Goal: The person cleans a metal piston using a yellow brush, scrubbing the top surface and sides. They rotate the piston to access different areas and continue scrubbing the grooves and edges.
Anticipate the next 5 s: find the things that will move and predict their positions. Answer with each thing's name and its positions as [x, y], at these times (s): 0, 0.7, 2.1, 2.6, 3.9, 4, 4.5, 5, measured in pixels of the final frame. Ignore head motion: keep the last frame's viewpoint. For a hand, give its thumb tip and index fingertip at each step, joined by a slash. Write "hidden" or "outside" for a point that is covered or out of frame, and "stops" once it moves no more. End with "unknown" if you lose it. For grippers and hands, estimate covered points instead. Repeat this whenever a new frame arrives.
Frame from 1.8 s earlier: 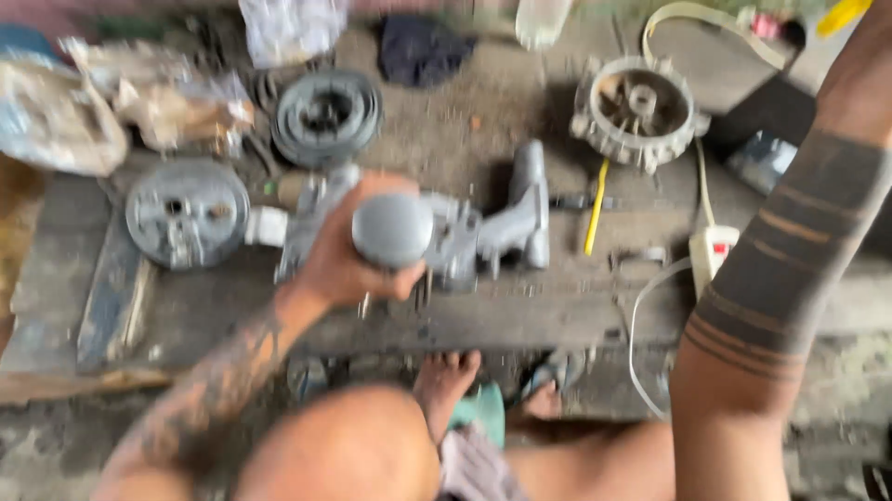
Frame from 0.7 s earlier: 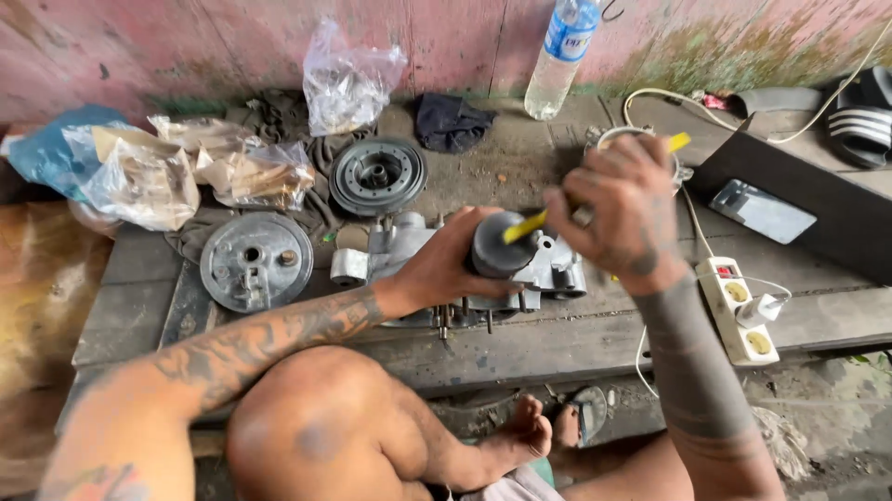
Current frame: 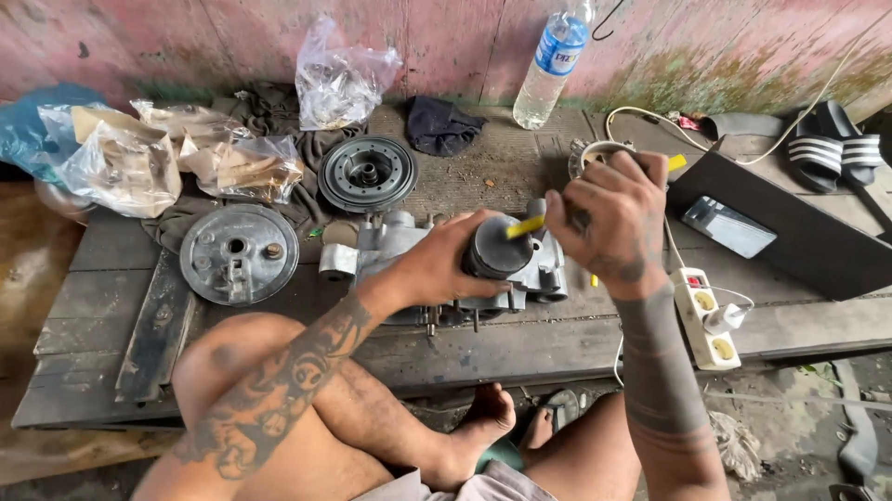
metal piston: [499, 248] [506, 264] [505, 266] [500, 261] [493, 260] [488, 259] stops
yellow brush: [595, 196] [587, 211] [597, 185] [607, 196] [604, 213] [567, 241] [544, 243] [552, 241]
right hand: [541, 201]/[569, 222] [536, 214]/[552, 220] [531, 197]/[560, 217] [543, 201]/[566, 233] [548, 204]/[571, 237] [525, 224]/[554, 253] [512, 224]/[539, 243] [511, 226]/[540, 248]

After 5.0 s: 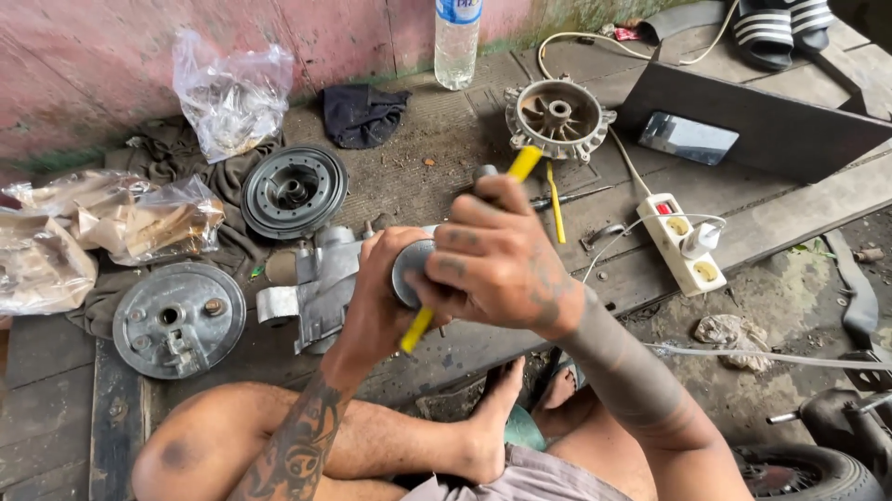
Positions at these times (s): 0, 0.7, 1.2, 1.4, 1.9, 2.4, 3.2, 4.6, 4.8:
metal piston: [417, 274] [424, 276] [428, 273] [428, 270] [432, 266] [431, 267] [423, 266] [426, 254] [433, 250]
yellow brush: [470, 249] [494, 217] [500, 209] [509, 186] [525, 179] [496, 172] [544, 215] [524, 242] [563, 211]
left hand: [452, 309]/[429, 246] [456, 314]/[432, 243] [455, 311]/[432, 241] [457, 312]/[431, 241] [454, 306]/[432, 238] [451, 306]/[432, 239] [449, 298]/[423, 240] [436, 292]/[411, 222] [434, 289]/[414, 220]
right hand: [417, 245]/[458, 259] [425, 213]/[471, 238] [436, 200]/[470, 233] [438, 189]/[469, 225] [442, 180]/[469, 213] [425, 187]/[448, 219] [493, 207]/[522, 239] [504, 217]/[521, 250] [523, 191]/[541, 226]

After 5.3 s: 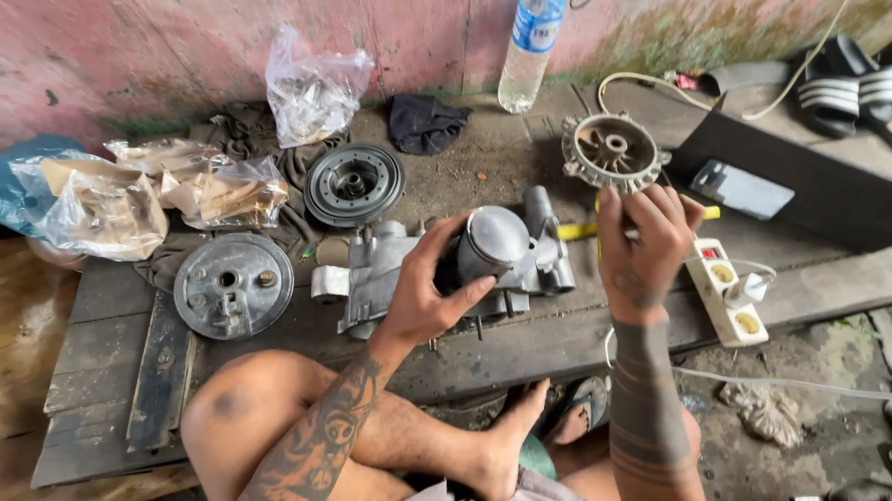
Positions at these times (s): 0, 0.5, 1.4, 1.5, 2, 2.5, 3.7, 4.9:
metal piston: [492, 244] [490, 253] [494, 253] [493, 253] [493, 254] [485, 255] [468, 240] [376, 247]
yellow brush: [637, 223] [621, 186] [638, 200] [605, 221] [601, 231] [567, 240] [600, 226] [633, 298]
left hand: [492, 281]/[474, 213] [502, 288]/[480, 226] [503, 286]/[487, 226] [502, 287]/[486, 226] [498, 285]/[477, 221] [492, 285]/[459, 211] [477, 278]/[448, 207] [416, 283]/[358, 213]
right hand: [596, 196]/[609, 239] [560, 181]/[586, 219] [548, 186]/[576, 228] [542, 195]/[570, 235] [554, 203]/[581, 245] [532, 215]/[561, 248] [545, 215]/[571, 244] [631, 274]/[612, 294]

